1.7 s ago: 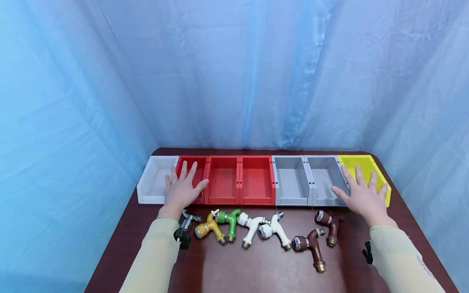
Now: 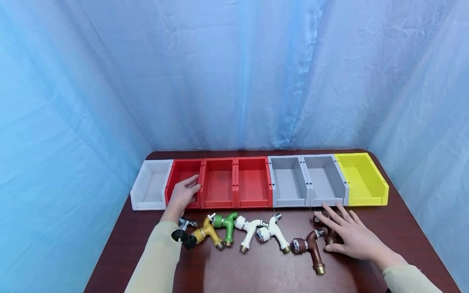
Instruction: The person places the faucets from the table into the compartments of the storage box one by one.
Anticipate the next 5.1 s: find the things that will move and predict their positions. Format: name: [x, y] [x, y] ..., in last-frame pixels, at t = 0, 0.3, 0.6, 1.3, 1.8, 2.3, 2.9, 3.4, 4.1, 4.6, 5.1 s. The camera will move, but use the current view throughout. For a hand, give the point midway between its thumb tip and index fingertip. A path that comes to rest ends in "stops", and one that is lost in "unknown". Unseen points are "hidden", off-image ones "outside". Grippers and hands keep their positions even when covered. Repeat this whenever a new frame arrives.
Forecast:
small brown faucet: [330, 230] [330, 230] [329, 228] [329, 227] [341, 206] [353, 190] [360, 182] stops
right hand: [320, 230] [320, 232] [321, 234] [324, 233] [334, 214] [345, 198] [351, 190] [351, 186] stops

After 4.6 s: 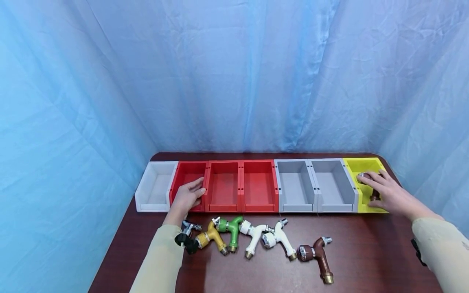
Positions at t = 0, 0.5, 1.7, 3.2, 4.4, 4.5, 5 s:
right hand: [362, 192] [361, 190] [364, 190] [344, 203] [322, 257] [321, 259] [318, 270]

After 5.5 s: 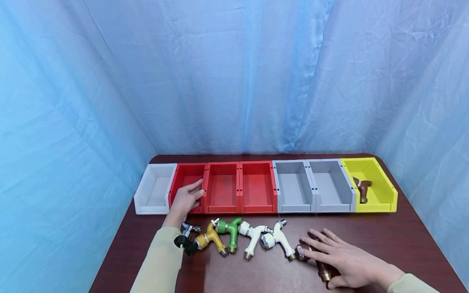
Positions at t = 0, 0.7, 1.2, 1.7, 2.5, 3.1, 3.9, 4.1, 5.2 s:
large brown faucet: [317, 254] [315, 250] [319, 241] [323, 232] [328, 215] [330, 206] [331, 197] [331, 196] [334, 189]
right hand: [314, 268] [315, 261] [318, 254] [321, 246] [325, 229] [327, 219] [327, 210] [326, 209] [330, 203]

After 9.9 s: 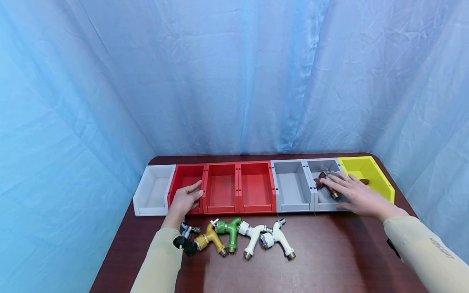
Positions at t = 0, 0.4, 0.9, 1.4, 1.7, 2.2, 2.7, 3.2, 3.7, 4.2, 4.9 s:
right hand: [330, 194] [329, 195] [322, 199] [311, 204] [304, 210] [294, 222] [286, 236] [281, 244] [280, 252] stops

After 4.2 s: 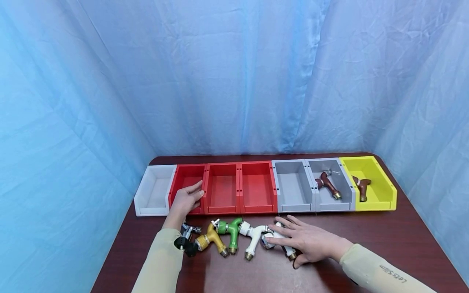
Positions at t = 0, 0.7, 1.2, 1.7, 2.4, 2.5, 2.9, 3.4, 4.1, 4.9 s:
white faucet: [278, 238] [279, 238] [279, 237] [280, 234] [284, 227] [284, 225] [288, 217] [290, 209] [294, 197] [296, 190]
right hand: [282, 253] [279, 253] [280, 251] [281, 248] [283, 240] [284, 238] [287, 231] [290, 223] [292, 211] [294, 203]

